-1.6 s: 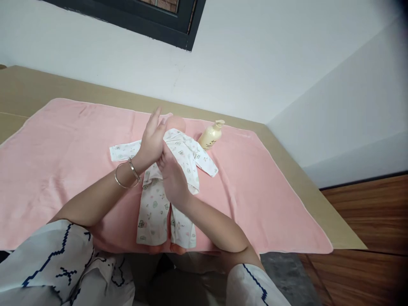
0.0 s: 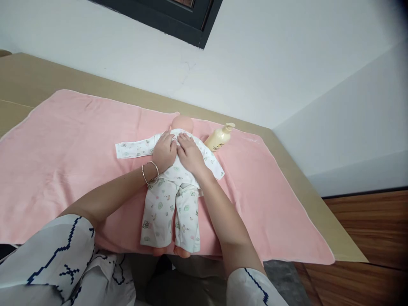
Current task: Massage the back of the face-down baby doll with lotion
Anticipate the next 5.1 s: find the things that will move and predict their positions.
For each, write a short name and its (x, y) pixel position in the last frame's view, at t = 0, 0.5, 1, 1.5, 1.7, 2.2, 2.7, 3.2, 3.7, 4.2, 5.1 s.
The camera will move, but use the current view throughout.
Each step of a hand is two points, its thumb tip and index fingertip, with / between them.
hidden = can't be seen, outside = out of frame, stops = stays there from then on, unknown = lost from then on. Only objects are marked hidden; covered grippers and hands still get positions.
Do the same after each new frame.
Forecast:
right hand: (179, 146)/(176, 136) (179, 147)/(181, 137) (183, 146)/(184, 139) (187, 143)/(185, 137) (183, 147)/(182, 145) (185, 145)/(183, 141) (184, 144)/(188, 135) (186, 145)/(186, 137) (181, 149)/(181, 140) (184, 146)/(184, 136) (184, 143)/(184, 135)

